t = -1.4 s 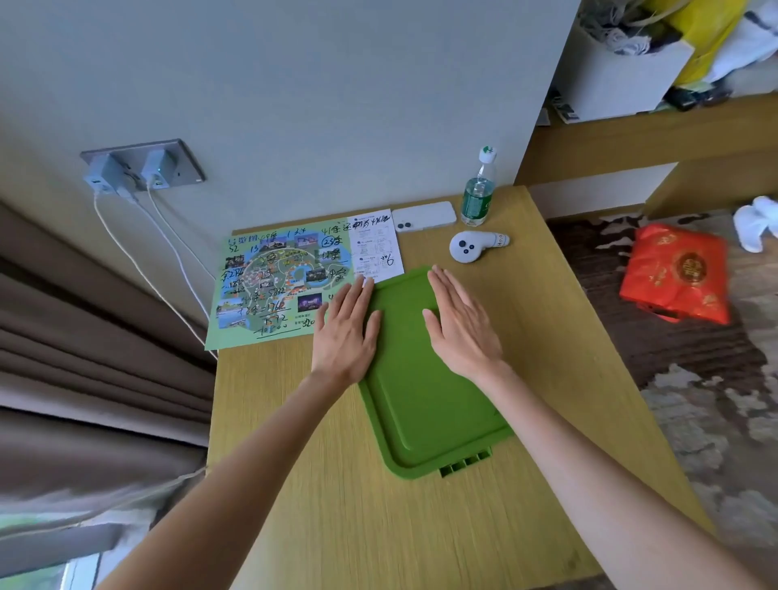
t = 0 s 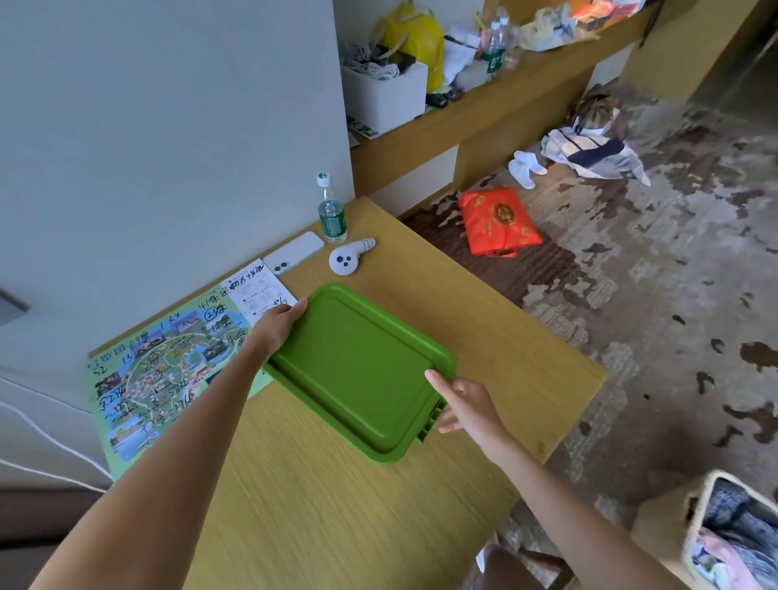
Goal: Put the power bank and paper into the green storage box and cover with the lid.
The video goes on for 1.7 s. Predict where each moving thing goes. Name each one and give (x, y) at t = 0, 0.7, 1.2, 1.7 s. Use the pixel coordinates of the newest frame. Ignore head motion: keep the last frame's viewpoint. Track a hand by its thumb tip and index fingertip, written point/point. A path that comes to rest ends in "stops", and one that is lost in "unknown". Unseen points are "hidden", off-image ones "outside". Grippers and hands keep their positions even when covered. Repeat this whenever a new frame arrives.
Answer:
green storage box with lid: (359, 371) (324, 320) (183, 321) (129, 320)
left hand: (307, 297)/(307, 315) (241, 281)/(248, 296) (66, 327)/(88, 346) (11, 348)/(33, 368)
right hand: (427, 378)/(439, 401) (400, 296)/(413, 305) (240, 261)/(250, 265) (172, 258)/(187, 266)

